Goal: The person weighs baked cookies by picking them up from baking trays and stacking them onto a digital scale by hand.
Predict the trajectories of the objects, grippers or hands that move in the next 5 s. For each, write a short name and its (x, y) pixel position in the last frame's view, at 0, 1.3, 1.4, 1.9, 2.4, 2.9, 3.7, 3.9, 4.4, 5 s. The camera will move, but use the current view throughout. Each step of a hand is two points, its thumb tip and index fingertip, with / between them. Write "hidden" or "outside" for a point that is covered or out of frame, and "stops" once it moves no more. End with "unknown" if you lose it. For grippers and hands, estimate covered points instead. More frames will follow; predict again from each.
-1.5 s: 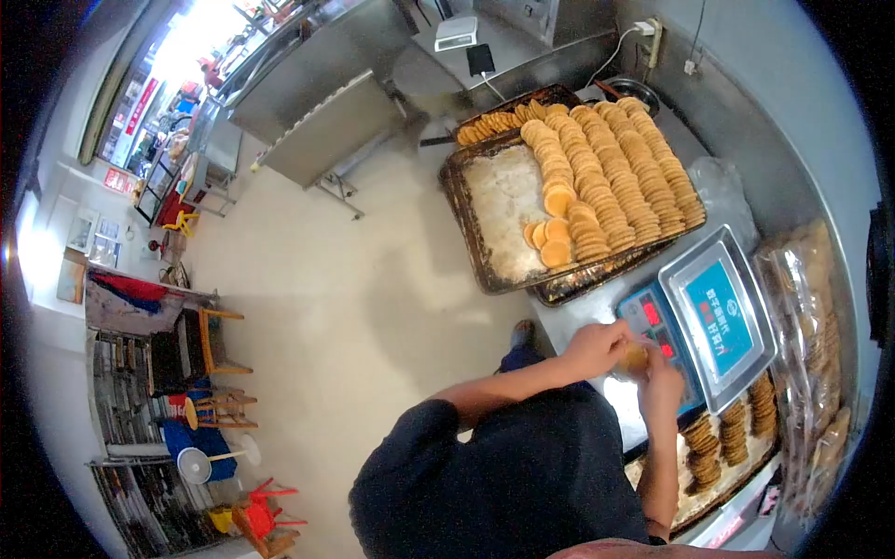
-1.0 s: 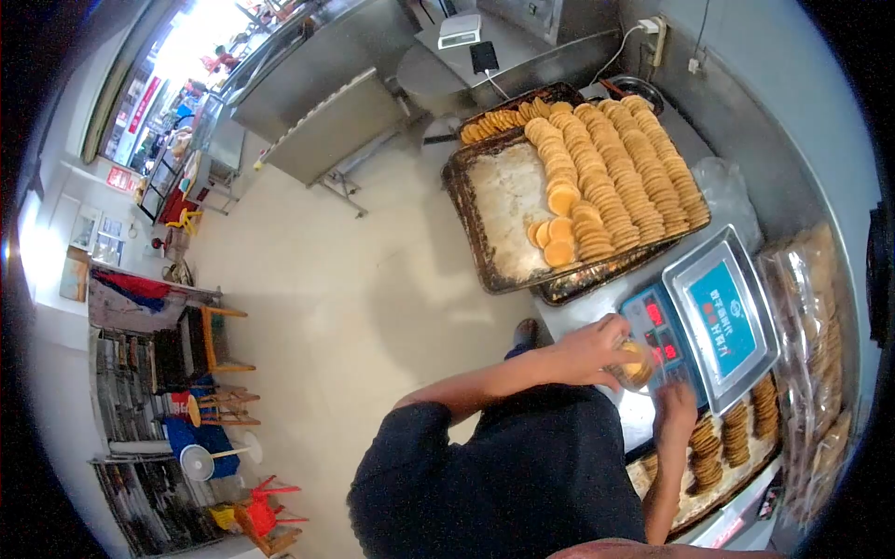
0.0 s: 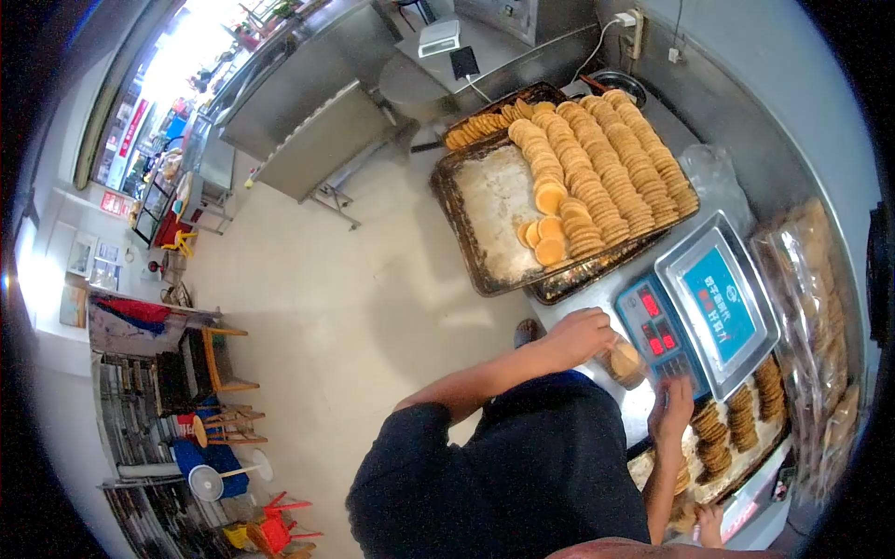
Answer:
clear plastic bag of cookies: (622, 362) (620, 363) (627, 357) (655, 379) (635, 379) (648, 384) (644, 379) (638, 377) (710, 401) (849, 316)
left hand: (608, 350)/(610, 342) (616, 365)/(615, 362) (619, 360)/(616, 359) (616, 362)/(616, 362) (621, 366)/(617, 363) (616, 362)/(612, 363) (628, 374)/(631, 369) (622, 378)/(624, 373) (589, 282)/(587, 286) (602, 327)/(598, 326)
right hand: (663, 387)/(665, 386) (623, 360)/(630, 355) (623, 362)/(631, 354) (672, 399)/(673, 398) (624, 374)/(633, 365) (651, 394)/(657, 390) (635, 383)/(640, 382) (621, 389)/(628, 388) (725, 402)/(710, 402) (841, 332)/(838, 328)

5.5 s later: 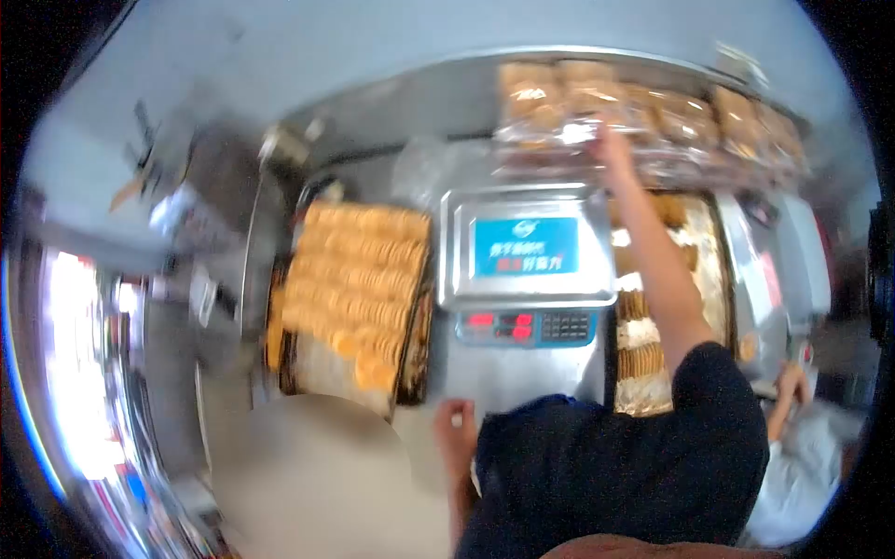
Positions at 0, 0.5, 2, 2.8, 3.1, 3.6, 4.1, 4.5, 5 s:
clear plastic bag of cookies: (592, 95) (565, 112) (565, 112) (565, 112) (565, 112) (565, 112) (565, 112) hidden hidden
row of golden cookies: (319, 321) (319, 321) (319, 321) (319, 321) (319, 321) (321, 322) (327, 321) (330, 330) (336, 349)
left hand: (469, 402)/(465, 406) (476, 433)/(476, 441) (347, 354)/(336, 345) (348, 353)/(323, 345) (351, 356)/(334, 354) (348, 340)/(333, 336) (296, 330)/(283, 305) (305, 346)/(288, 319) (317, 372)/(303, 338)
right hand: (600, 117)/(591, 131) (574, 280)/(570, 287) (408, 360)/(413, 358) (354, 353)/(341, 333) (365, 349)/(354, 339) (355, 351)/(346, 331) (348, 365)/(339, 326) (345, 360)/(338, 328) (346, 363)/(339, 336)

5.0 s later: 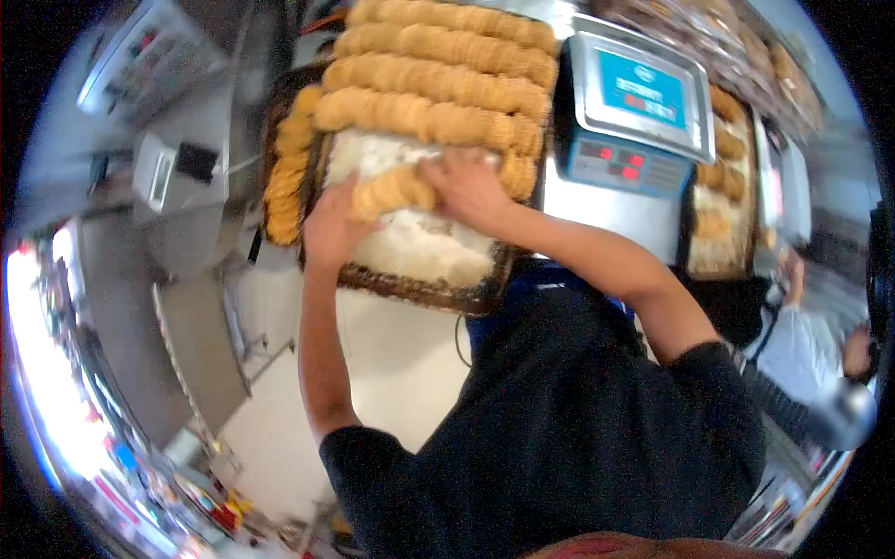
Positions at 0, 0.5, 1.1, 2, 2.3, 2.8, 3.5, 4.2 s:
row of golden cookies: (394, 190) (383, 209) (385, 213) (581, 109) (660, 116) (652, 116) stops
left hand: (380, 226)/(355, 175) (375, 241)/(355, 200) (387, 252)/(360, 209) (559, 144)/(570, 89) (653, 137)/(658, 94) (645, 135)/(644, 84) (614, 197)/(615, 191) (622, 201)/(619, 198)
right hand: (433, 204)/(426, 164) (430, 215)/(412, 177) (432, 193)/(417, 177) (639, 135)/(641, 84) (693, 145)/(702, 105) (692, 146)/(708, 103) (709, 160)/(733, 128) (713, 154)/(716, 125)

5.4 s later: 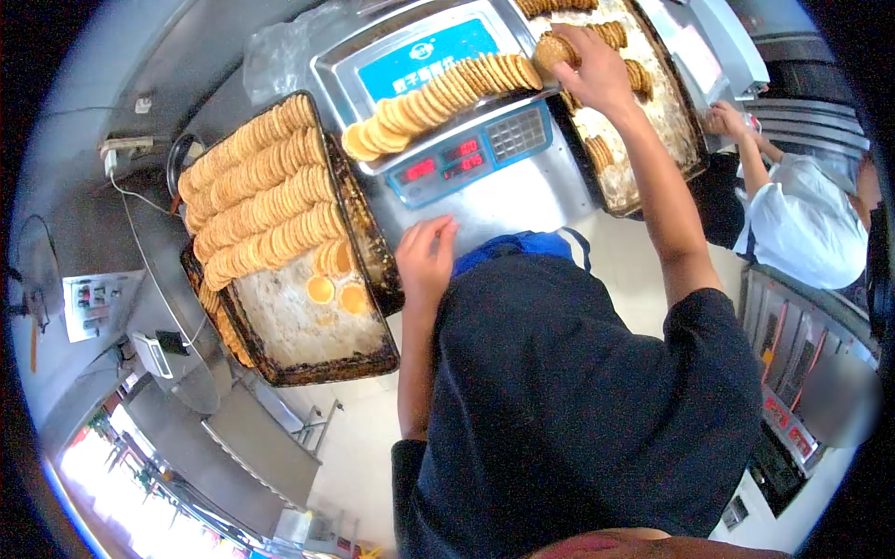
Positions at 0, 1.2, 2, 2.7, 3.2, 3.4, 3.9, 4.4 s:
small handful of round cookies: hidden (331, 291) (325, 310) (315, 307) (313, 307) (316, 295) (319, 295) (322, 291)
single round golden cookie: hidden hidden (365, 155) (298, 223) stops
single round golden cookie: hidden hidden hidden (323, 307) (533, 69) stops
left hand: (450, 224)/(446, 219) (316, 294)/(323, 277) (311, 334)/(312, 307) (309, 319)/(314, 293) (300, 324)/(309, 301) (305, 310)/(314, 293) (307, 300)/(299, 300) (299, 309)/(289, 312)
right hand: (558, 61)/(557, 27) (443, 126)/(427, 85) (359, 200)/(337, 153) (335, 311)/(324, 289) (536, 70)/(547, 61) (540, 80)/(548, 76) (557, 100)/(556, 98) (554, 121)/(554, 117)

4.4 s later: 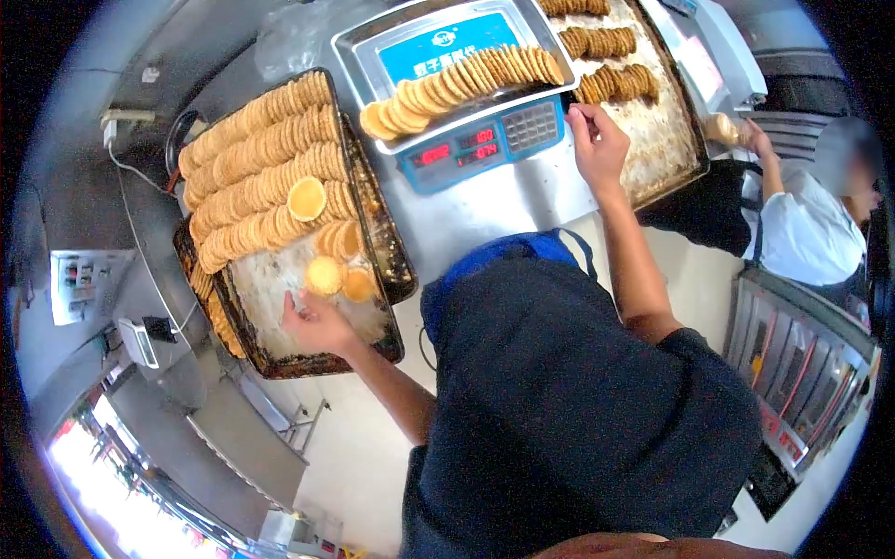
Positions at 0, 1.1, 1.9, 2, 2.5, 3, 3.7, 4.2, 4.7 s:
row of golden cookies: (461, 82) (498, 63) (484, 74) (488, 72) (667, 126) (662, 172) (662, 180) (653, 189) (653, 189)
left hand: (301, 293)/(289, 296) (448, 123)/(398, 62) (472, 105)/(450, 66) (477, 104)/(455, 64) (643, 148)/(644, 107) (648, 192)/(638, 161) (651, 193)/(640, 154) (518, 200)/(503, 179) (332, 282)/(331, 272)
right hand: (574, 112)/(574, 109) (588, 69)/(597, 55) (518, 74)/(495, 44) (522, 73)/(504, 46) (674, 144)/(673, 105) (674, 183)/(668, 155) (670, 179)/(668, 146) (628, 135)/(626, 119) (306, 216)/(294, 199)

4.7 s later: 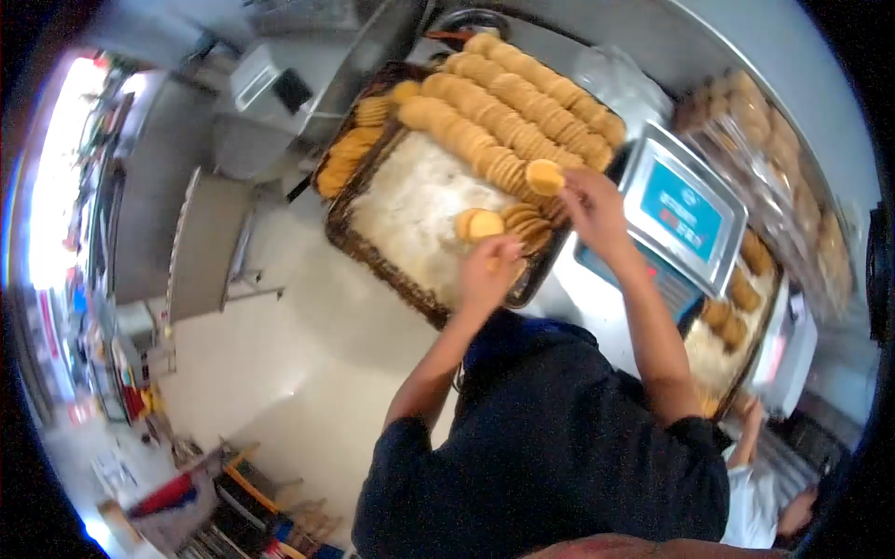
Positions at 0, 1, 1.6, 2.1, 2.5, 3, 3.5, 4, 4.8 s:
row of golden cookies: (454, 136) (443, 161) (414, 193) (472, 180) (671, 228) (667, 238) stops
left hand: (514, 245)/(514, 237) (410, 180)/(413, 137) (399, 210)/(394, 172) (450, 201)/(453, 148) (657, 235)/(678, 200) (658, 250)/(680, 217) (597, 275)/(599, 266) (610, 291)/(611, 284) (477, 207)/(476, 198)
right hand: (563, 193)/(568, 176) (469, 173)/(455, 139) (445, 203)/(424, 166) (520, 203)/(504, 158) (691, 260)/(704, 220) (687, 283)/(700, 235) (717, 321)/(720, 315) (718, 304)/(728, 299) (670, 286)/(672, 279)

